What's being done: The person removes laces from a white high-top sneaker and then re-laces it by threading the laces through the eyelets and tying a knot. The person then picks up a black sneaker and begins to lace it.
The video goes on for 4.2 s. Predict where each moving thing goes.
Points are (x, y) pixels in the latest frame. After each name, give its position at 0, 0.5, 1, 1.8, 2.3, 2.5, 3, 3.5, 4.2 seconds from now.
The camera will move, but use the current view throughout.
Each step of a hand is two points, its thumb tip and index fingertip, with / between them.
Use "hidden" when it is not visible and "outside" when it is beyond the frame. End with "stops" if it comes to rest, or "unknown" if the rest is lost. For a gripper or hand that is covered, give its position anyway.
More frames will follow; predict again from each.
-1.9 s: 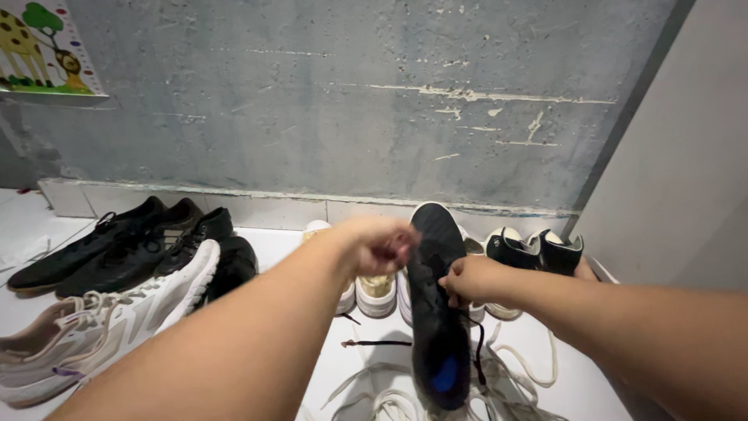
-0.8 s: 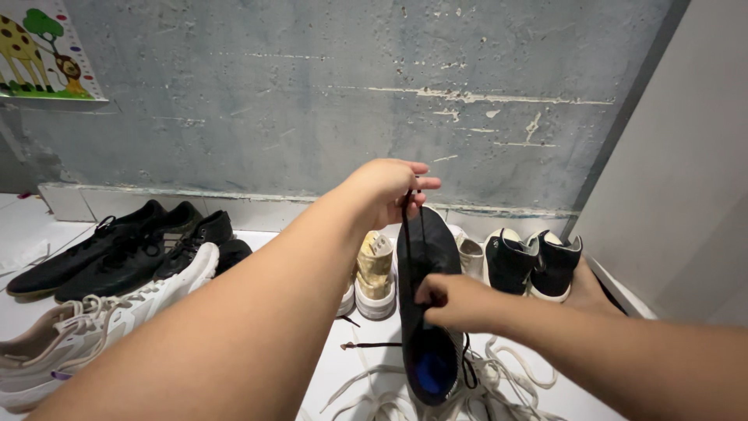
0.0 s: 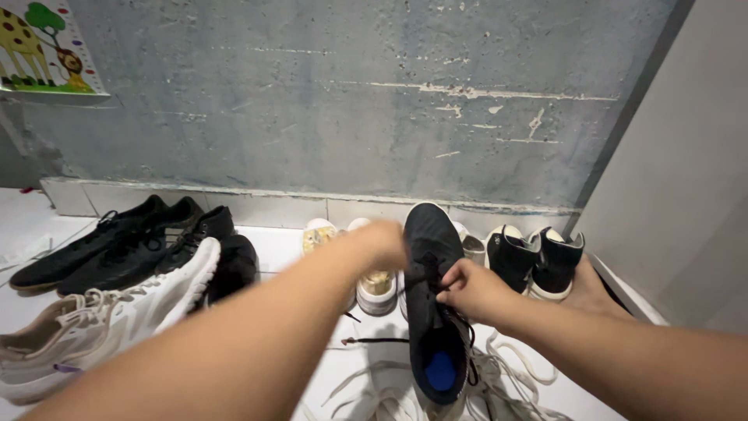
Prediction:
black shoelace: (421, 278) (457, 293) (482, 274) (462, 274) (419, 284) (414, 284) (452, 302) (424, 316) (424, 292)
left hand: (403, 279)/(394, 261) (460, 332)/(436, 292) (469, 278)/(456, 282) (483, 219)/(490, 233) (409, 205)/(418, 211) (382, 232)/(385, 238) (437, 311)/(446, 294) (449, 301)/(446, 303) (424, 262)/(416, 257)
right hand: (441, 297)/(446, 286) (446, 265)/(446, 266) (465, 240)/(447, 228) (441, 304)/(451, 297) (447, 306)/(469, 300) (442, 317)/(468, 300) (448, 322)/(470, 308) (440, 329)/(466, 323) (457, 329)/(476, 321)

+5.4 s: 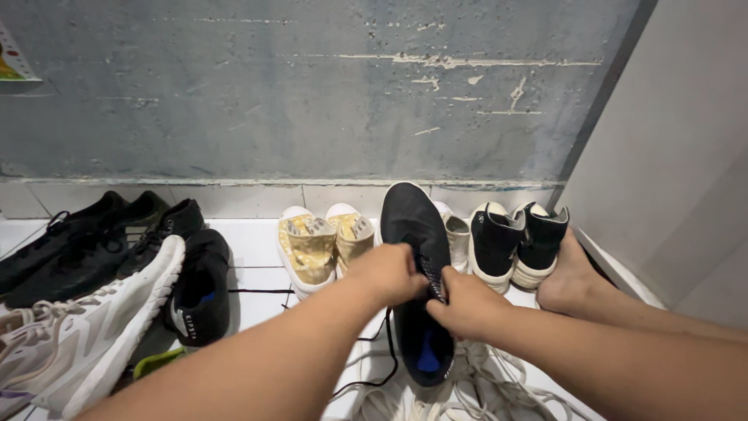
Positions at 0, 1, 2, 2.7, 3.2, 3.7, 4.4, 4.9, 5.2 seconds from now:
black shoelace: (395, 306) (392, 318) (412, 288) (408, 285) (403, 266) (408, 254) (416, 253) (408, 262) (418, 252)
left hand: (415, 289)/(402, 272) (431, 297)/(422, 276) (434, 270)/(417, 258) (425, 251)/(410, 253) (421, 235)/(423, 235) (404, 262)/(402, 253) (422, 161)/(422, 174) (418, 287)/(397, 255) (411, 251)/(402, 252)
right hand: (430, 303)/(447, 293) (440, 295)/(454, 285) (446, 298)/(457, 289) (445, 302)/(458, 292) (423, 284)/(447, 257) (419, 225)/(411, 233) (406, 263)/(413, 265) (396, 222)/(399, 231) (424, 200)/(421, 196)

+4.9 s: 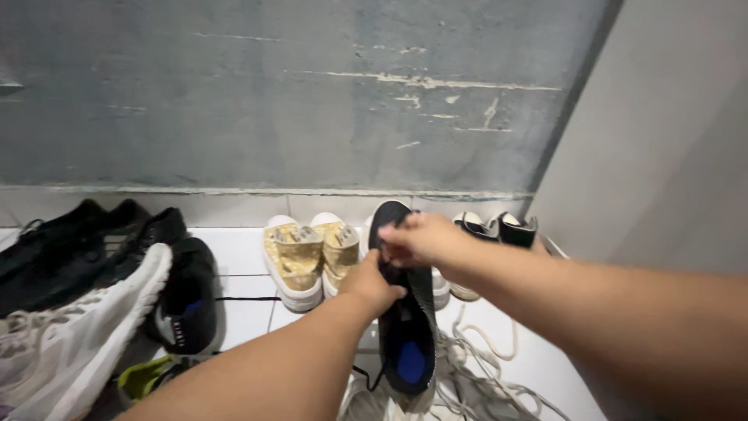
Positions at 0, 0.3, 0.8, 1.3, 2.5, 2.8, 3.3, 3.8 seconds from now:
black sneaker with blue insole: (404, 298) (407, 299) (411, 302) (412, 304) (393, 292) (389, 294) (395, 298) (403, 300)
black shoelace: (395, 269) (405, 260) (430, 215) (422, 287) (410, 297) (439, 320) (397, 279) (410, 273)
left hand: (404, 294)/(384, 263) (397, 259)/(389, 260) (433, 144)/(438, 148) (412, 296)/(385, 283) (381, 294)/(385, 274) (371, 267)/(369, 258) (388, 262)/(384, 260) (413, 253)/(399, 268)
right hand: (385, 231)/(388, 239) (412, 211)/(408, 207) (395, 266)/(392, 276) (401, 266)/(398, 279) (416, 285)/(415, 299) (484, 215)/(481, 236) (403, 279)/(404, 287) (396, 283)/(415, 278)

